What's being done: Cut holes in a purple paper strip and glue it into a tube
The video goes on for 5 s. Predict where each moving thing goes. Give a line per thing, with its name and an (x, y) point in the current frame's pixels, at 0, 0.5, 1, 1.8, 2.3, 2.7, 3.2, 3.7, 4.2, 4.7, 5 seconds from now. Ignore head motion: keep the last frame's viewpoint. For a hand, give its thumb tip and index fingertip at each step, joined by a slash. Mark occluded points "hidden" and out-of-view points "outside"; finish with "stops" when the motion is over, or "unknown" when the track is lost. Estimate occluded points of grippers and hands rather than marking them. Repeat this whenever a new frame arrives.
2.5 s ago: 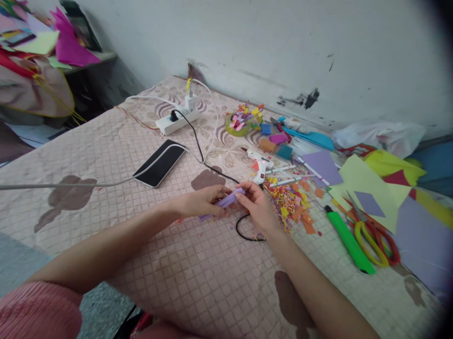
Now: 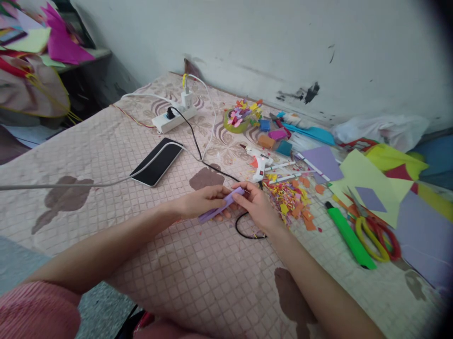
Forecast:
purple paper tube: (223, 204) (225, 202) (226, 200) (233, 210) (256, 234) (260, 246) (274, 246) (273, 243) (258, 237) (252, 230) (255, 227)
left hand: (234, 202)/(238, 200) (231, 207)/(242, 197) (227, 208)/(243, 196) (242, 215)/(247, 208) (278, 236)/(271, 231) (278, 262)/(271, 242) (274, 258)/(271, 241) (273, 261)/(268, 244) (267, 225)/(269, 234) (257, 214)/(261, 223) (257, 215)/(260, 221)
right hand: (232, 195)/(233, 189) (236, 192)/(236, 187) (238, 191)/(239, 187) (242, 203)/(243, 192) (282, 219)/(273, 210) (293, 233)/(277, 220) (281, 256)/(289, 244) (284, 247)/(284, 233) (256, 262)/(278, 223) (250, 257)/(259, 235) (252, 256)/(264, 232)

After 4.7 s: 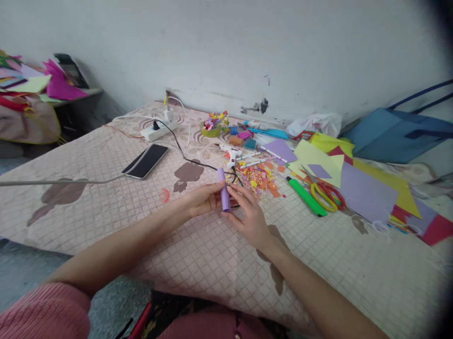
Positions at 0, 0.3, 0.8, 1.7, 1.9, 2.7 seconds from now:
purple paper tube: (224, 191) (225, 189) (226, 189) (221, 191) (223, 189) (206, 175)
left hand: (227, 182)/(231, 187) (228, 182)/(229, 185) (228, 184)/(229, 185) (228, 189)/(229, 187) (226, 186)/(228, 186) (211, 169)/(215, 171)
right hand: (224, 211)/(225, 188) (225, 211)/(229, 186) (231, 208)/(229, 188) (231, 209)/(221, 196) (232, 209)/(223, 196) (239, 162)/(238, 165)

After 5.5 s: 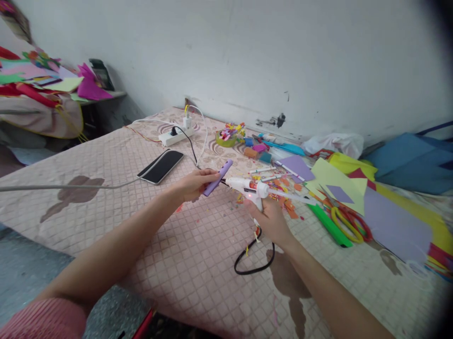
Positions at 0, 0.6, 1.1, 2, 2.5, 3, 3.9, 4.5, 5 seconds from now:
purple paper tube: hidden (218, 178) (218, 179) (218, 178) (222, 181) (229, 186) stops
white hot glue gun: (250, 189) (244, 195) (248, 191) (256, 166) (247, 165) stops
right hand: (245, 200)/(246, 206) (240, 206)/(236, 205) (243, 202)/(238, 198) (248, 171)/(249, 175) (245, 167)/(246, 163) (237, 205)/(232, 187) (234, 210)/(230, 191) (232, 210)/(228, 195) (229, 211)/(224, 200)

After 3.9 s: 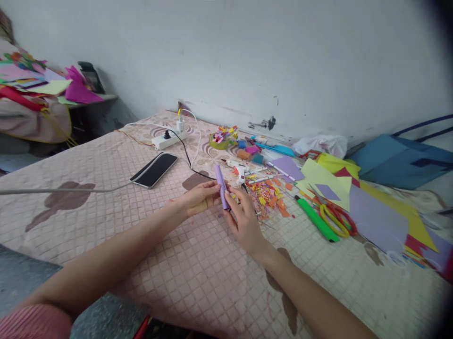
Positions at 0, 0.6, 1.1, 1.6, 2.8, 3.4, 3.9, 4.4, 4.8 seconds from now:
purple paper tube: (222, 188) (223, 189) (222, 191) (219, 193) (241, 197) (241, 199) (264, 205) (276, 220) (274, 221)
right hand: (228, 211)/(223, 192) (226, 211)/(222, 196) (224, 212)/(218, 201) (220, 215)/(215, 206) (233, 197)/(235, 196) (244, 192)/(243, 195) (274, 202)/(267, 199) (291, 212)/(282, 211) (289, 212)/(279, 210)

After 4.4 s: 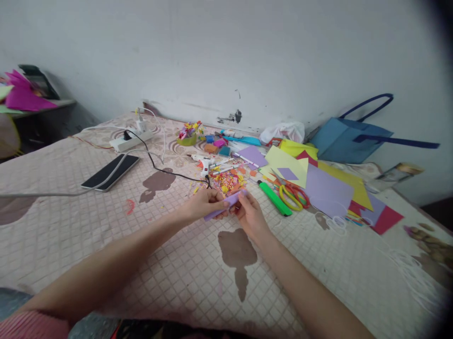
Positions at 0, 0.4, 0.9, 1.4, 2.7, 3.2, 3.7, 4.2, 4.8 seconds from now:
purple paper tube: (226, 203) (224, 205) (227, 203) (227, 203) (227, 204) (224, 199) (220, 192) (226, 206) (222, 203)
left hand: (235, 205)/(225, 209) (226, 198)/(224, 212) (227, 210)/(226, 213) (225, 206)/(226, 214) (226, 209)/(227, 218) (224, 203)/(226, 211) (220, 197)/(220, 204) (224, 211)/(223, 218) (224, 207)/(227, 212)
right hand: (238, 193)/(235, 195) (235, 194)/(232, 194) (232, 197)/(233, 195) (227, 202)/(230, 194) (231, 201)/(228, 195) (240, 194)/(226, 197) (269, 180)/(260, 190) (242, 191)/(239, 197) (221, 212)/(226, 190)

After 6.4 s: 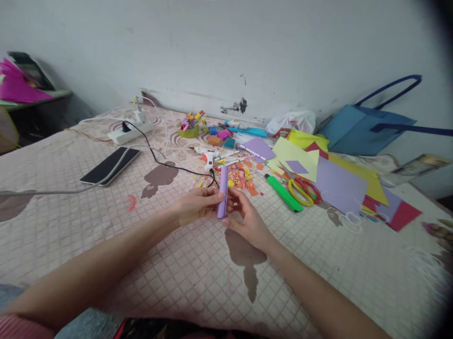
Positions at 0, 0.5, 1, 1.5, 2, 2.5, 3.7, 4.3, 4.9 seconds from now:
purple paper tube: (223, 192) (219, 189) (220, 188) (222, 189) (225, 210) (231, 203) (226, 216) (227, 217) (220, 199)
left hand: (228, 196)/(230, 200) (227, 192)/(226, 196) (230, 198)/(226, 196) (231, 201)/(226, 197) (231, 212)/(228, 214) (231, 213)/(228, 211) (236, 217)/(233, 216) (237, 217)/(234, 216) (228, 192)/(222, 196)
right hand: (221, 220)/(226, 188) (222, 217)/(225, 188) (224, 213)/(226, 202) (226, 211)/(227, 211) (238, 198)/(235, 195) (237, 200)/(238, 198) (236, 201)/(236, 198) (235, 202)/(235, 198) (221, 224)/(231, 185)

